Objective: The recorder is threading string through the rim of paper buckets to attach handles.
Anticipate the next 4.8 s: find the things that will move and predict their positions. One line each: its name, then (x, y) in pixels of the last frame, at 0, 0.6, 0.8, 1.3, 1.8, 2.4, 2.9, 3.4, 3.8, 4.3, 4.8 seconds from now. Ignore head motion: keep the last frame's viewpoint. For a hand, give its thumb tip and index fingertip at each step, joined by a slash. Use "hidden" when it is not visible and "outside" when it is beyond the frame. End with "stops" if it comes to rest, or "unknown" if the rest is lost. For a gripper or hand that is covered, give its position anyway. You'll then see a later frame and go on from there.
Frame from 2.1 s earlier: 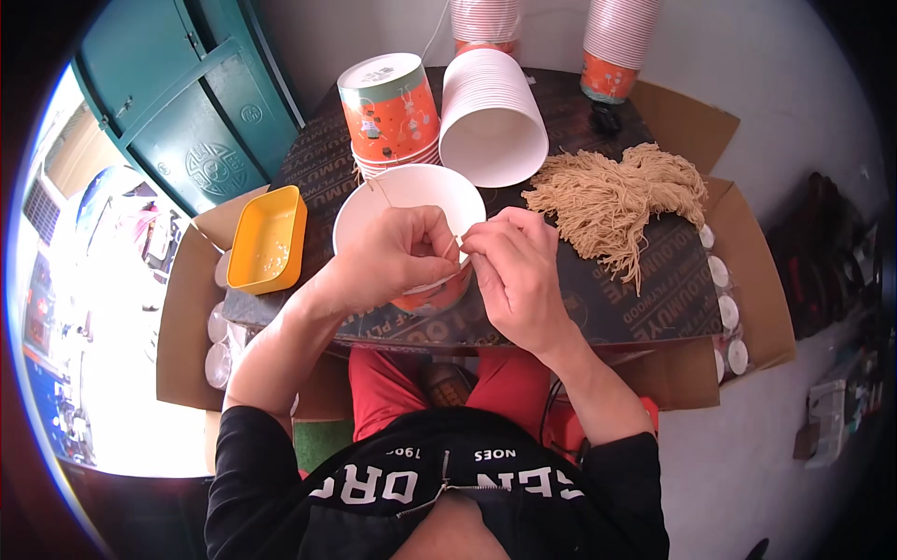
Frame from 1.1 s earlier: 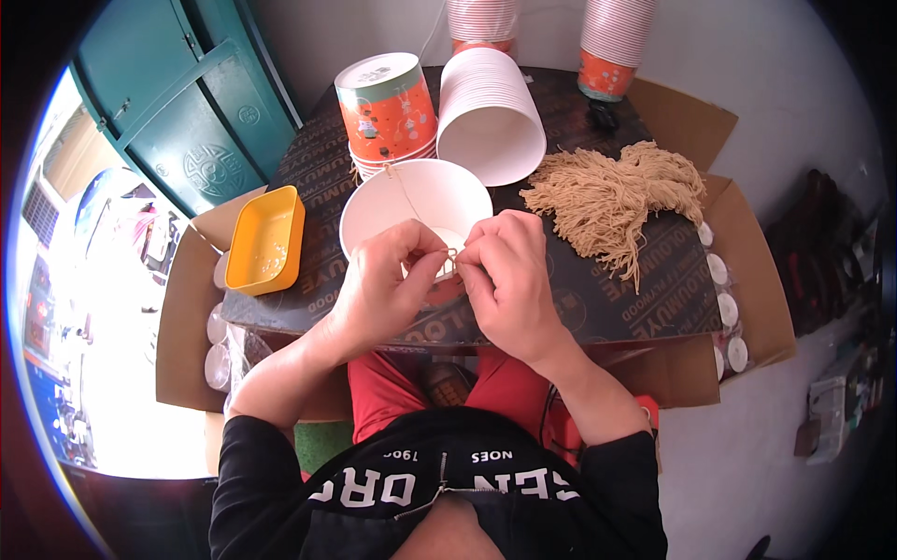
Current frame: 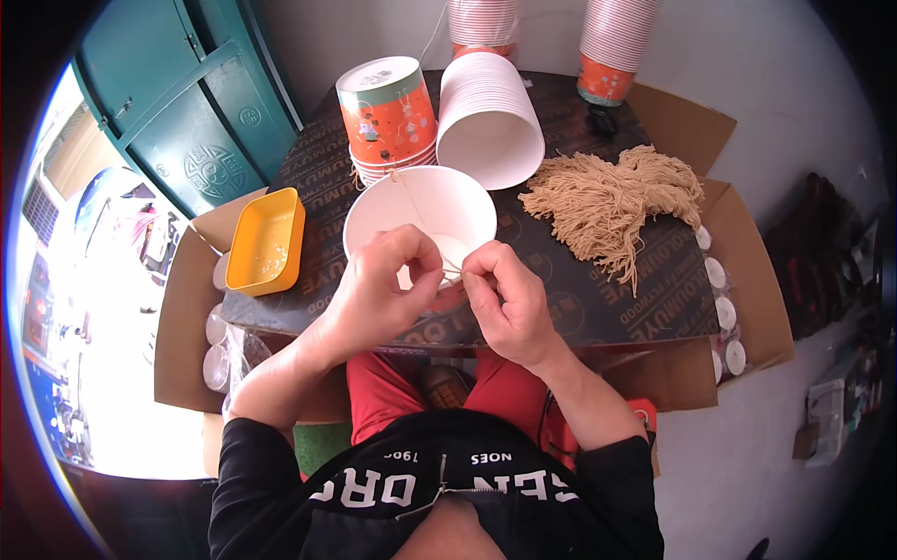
orange paper bucket: (421, 227) (416, 228) (418, 228) (421, 228) (426, 234) (420, 239) (266, 141) (352, 60) (363, 72) (388, 113) (351, 124)
stack of orange buckets with handles: (390, 122) (390, 122) (390, 122) (390, 122) (390, 122) (390, 122) (390, 122) (390, 122) (390, 122) (407, 165) (378, 171)
tan piece of string: (451, 267) (447, 259) (452, 274) (452, 260) (477, 244) (466, 262) hidden hidden hidden hidden hidden
left hand: (431, 278)/(427, 273) (437, 283)/(439, 278) (437, 278)/(439, 272) (439, 289)/(441, 282) (427, 296)/(432, 298) (374, 249)/(351, 222) (244, 111)/(250, 93) (412, 73)/(401, 81) (442, 89)/(440, 80) (405, 98)/(415, 71) (367, 109)/(375, 83)
right hand: (468, 279)/(469, 277) (461, 283)/(461, 276) (460, 289)/(459, 282) (459, 284)/(460, 283) (495, 261)/(501, 267) (462, 317)/(466, 315) (552, 278)/(545, 267) (552, 286)/(544, 284) (545, 288)/(541, 286) (540, 291)/(536, 291) (537, 283)/(533, 282)

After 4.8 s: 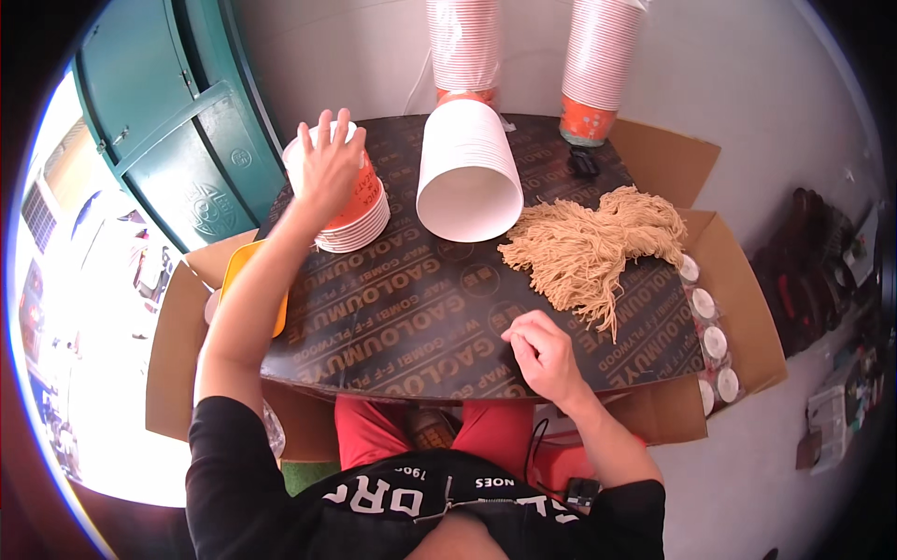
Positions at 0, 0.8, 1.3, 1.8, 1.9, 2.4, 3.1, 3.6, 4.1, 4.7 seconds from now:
orange paper bucket: (469, 202) (471, 202) (451, 218) (446, 241) (441, 249) (421, 255) (420, 240) (417, 233) (414, 228) (409, 233)
stack of orange buckets with handles: (353, 232) (334, 238) stops
left hand: (349, 160)/(357, 134) (422, 211)/(417, 212) (378, 202)/(394, 193) (379, 201)/(400, 210) (376, 202)/(397, 214) (367, 194)/(393, 208) (426, 242)/(416, 225) (442, 256)/(441, 245) (443, 260)/(436, 247) (419, 281)/(411, 271)
right hand: (514, 334)/(511, 333) (519, 206)/(527, 207) (509, 219)/(511, 243) (522, 217)/(514, 263) (504, 233)/(509, 270) (466, 261)/(475, 245) (465, 254)/(458, 238) (459, 259)/(455, 241) (447, 271)/(452, 258) (435, 282)/(438, 274)

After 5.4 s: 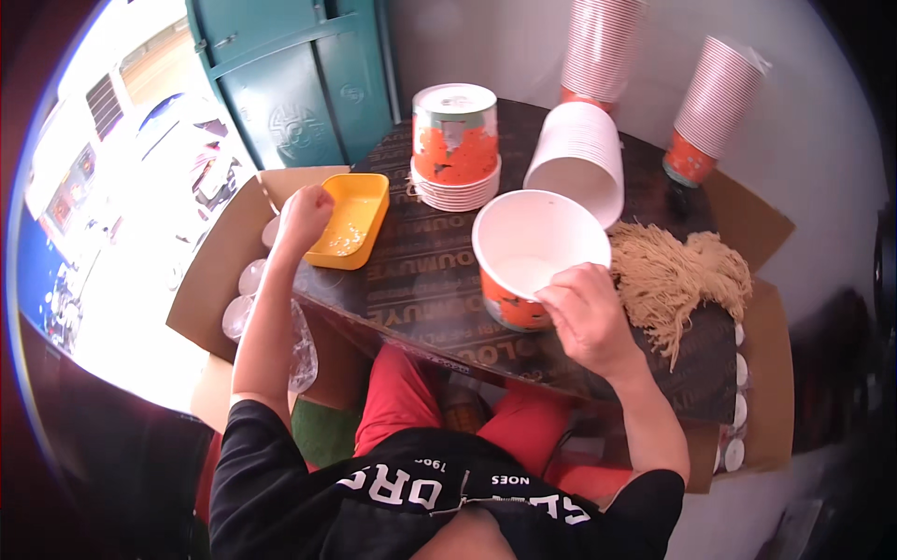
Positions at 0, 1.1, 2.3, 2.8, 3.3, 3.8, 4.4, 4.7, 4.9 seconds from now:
orange paper bucket: (537, 259) (518, 264) (518, 264) (518, 264) (500, 257) (492, 254) (468, 253) (473, 249) (473, 249)
tan piece of string: hidden hidden (603, 353) (611, 344) (611, 339) (602, 333) (577, 338) (592, 328) (542, 281)
left hand: (325, 205)/(324, 207) (386, 244)/(419, 219) (500, 355)/(482, 368) (478, 282)/(477, 278) (498, 280)/(514, 266) (509, 302)/(514, 301) (505, 292)/(491, 295) (518, 279)/(510, 284) (521, 280)/(517, 283)
right hand: (549, 305)/(545, 296) (658, 303)/(660, 299) (508, 371)/(514, 368) (538, 330)/(539, 334) (533, 322)/(538, 325) (525, 315)/(531, 315) (508, 335)/(509, 332) (525, 315)/(525, 303) (564, 287)/(560, 272)

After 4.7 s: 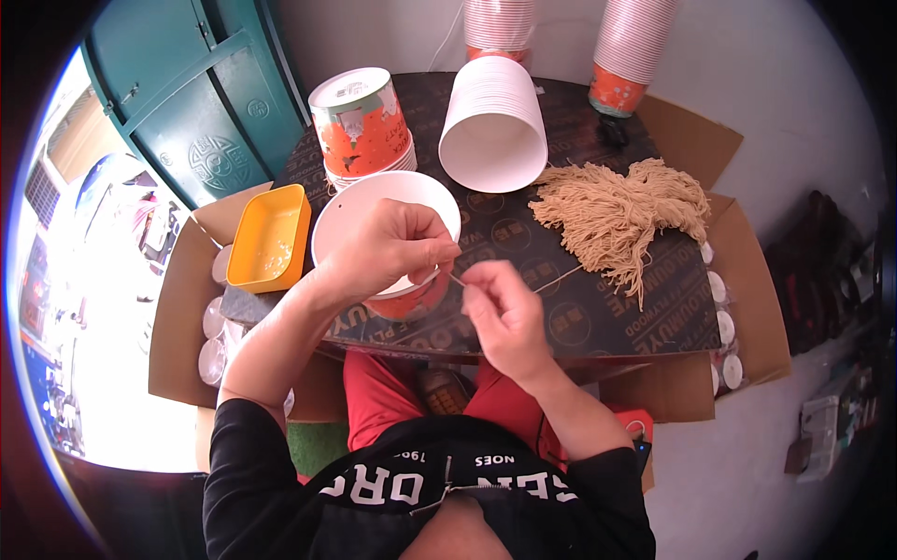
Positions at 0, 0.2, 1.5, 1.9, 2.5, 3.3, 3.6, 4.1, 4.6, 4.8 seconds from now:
orange paper bucket: (390, 238) (390, 238) (405, 238) (405, 239) (404, 238) (411, 226) (411, 225) (420, 227) stops
tan piece of string: (541, 288) (473, 253) (475, 297) (475, 304) (477, 304) (474, 301) (474, 301) (467, 259) (459, 270) (463, 271)
left hand: (447, 256)/(442, 264) (452, 257)/(449, 261) (450, 251)/(444, 251) (458, 256)/(451, 255) (449, 265)/(448, 251) (452, 260)/(442, 245) (451, 260)/(443, 245) (441, 254)/(439, 254) (432, 239)/(428, 244) (437, 249)/(435, 244)
right hand: (467, 290)/(464, 278) (496, 254)/(488, 239) (483, 255)/(483, 249) (470, 252)/(474, 241) (474, 250)/(465, 231) (468, 254)/(458, 245) (467, 258)/(459, 250) (474, 266)/(481, 264) (470, 292)/(471, 290) (477, 281)/(482, 279)

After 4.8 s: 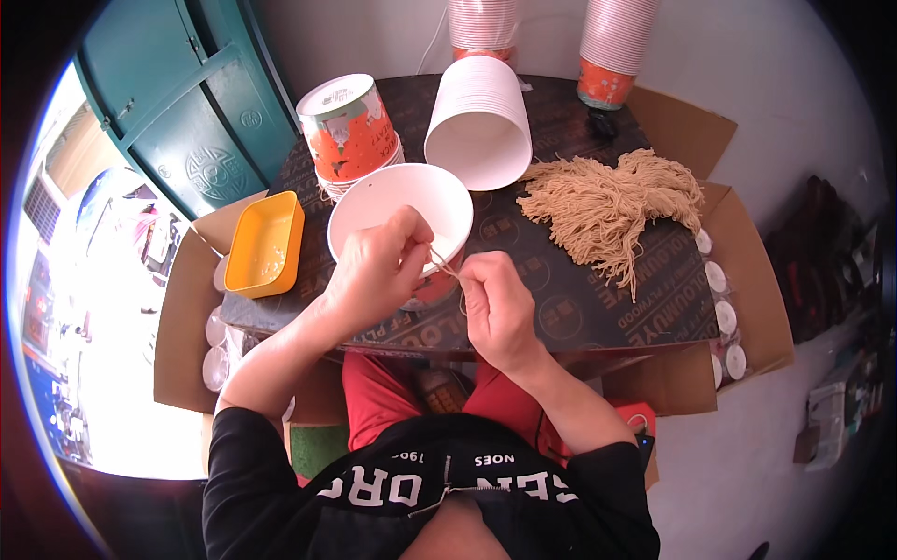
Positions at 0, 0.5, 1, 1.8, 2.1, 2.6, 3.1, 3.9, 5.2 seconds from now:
tan piece of string: (447, 267) (457, 273) (460, 269) (465, 292) (456, 287) (471, 318) (469, 296) (514, 198) (481, 235)
left hand: (420, 247)/(418, 242) (437, 259)/(424, 249) (444, 268)/(432, 260) (429, 269)/(426, 267) (428, 265)/(423, 266) (447, 277)/(441, 276) (440, 265)/(437, 266) (402, 279)/(402, 273) (445, 338)/(431, 339)
right hand: (461, 277)/(465, 274) (457, 253)/(451, 262) (462, 254)/(448, 270) (492, 306)/(493, 311) (493, 304)/(494, 314) (486, 282)/(480, 294) (512, 258)/(505, 275) (554, 217)/(542, 214) (452, 333)/(455, 310)

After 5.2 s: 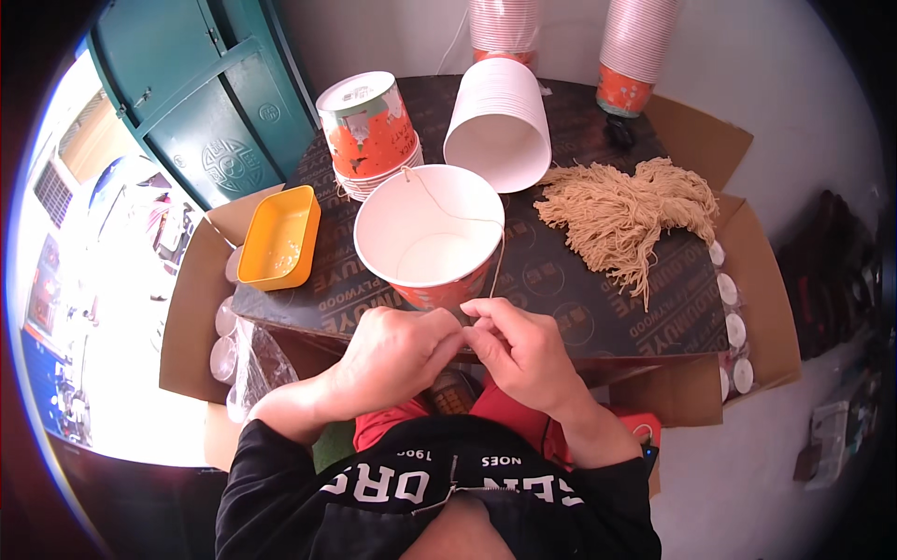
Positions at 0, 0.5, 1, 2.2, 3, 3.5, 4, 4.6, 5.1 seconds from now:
orange paper bucket: (430, 235) (434, 236) (419, 246) (414, 238) (415, 246) (415, 250) (417, 249) (411, 247) (410, 244)
tan piece of string: (499, 238) (502, 243) (491, 242) (492, 239) (471, 242) (470, 256) (472, 264) (467, 261) (475, 258)
left hand: (459, 339)/(445, 339) (405, 284)/(400, 270) (415, 300)/(402, 292) (444, 273)/(439, 277) (469, 278)/(467, 271) (471, 281)/(463, 276) (466, 279)/(464, 266) (453, 262)/(455, 255) (464, 260)/(455, 253)
right hand: (466, 335)/(470, 312) (480, 307)/(480, 305) (485, 304)/(489, 306) (482, 299)/(487, 295) (479, 245)/(471, 231) (483, 272)/(487, 265) (483, 281)/(489, 279) (481, 257)/(473, 251) (476, 247)/(470, 243)

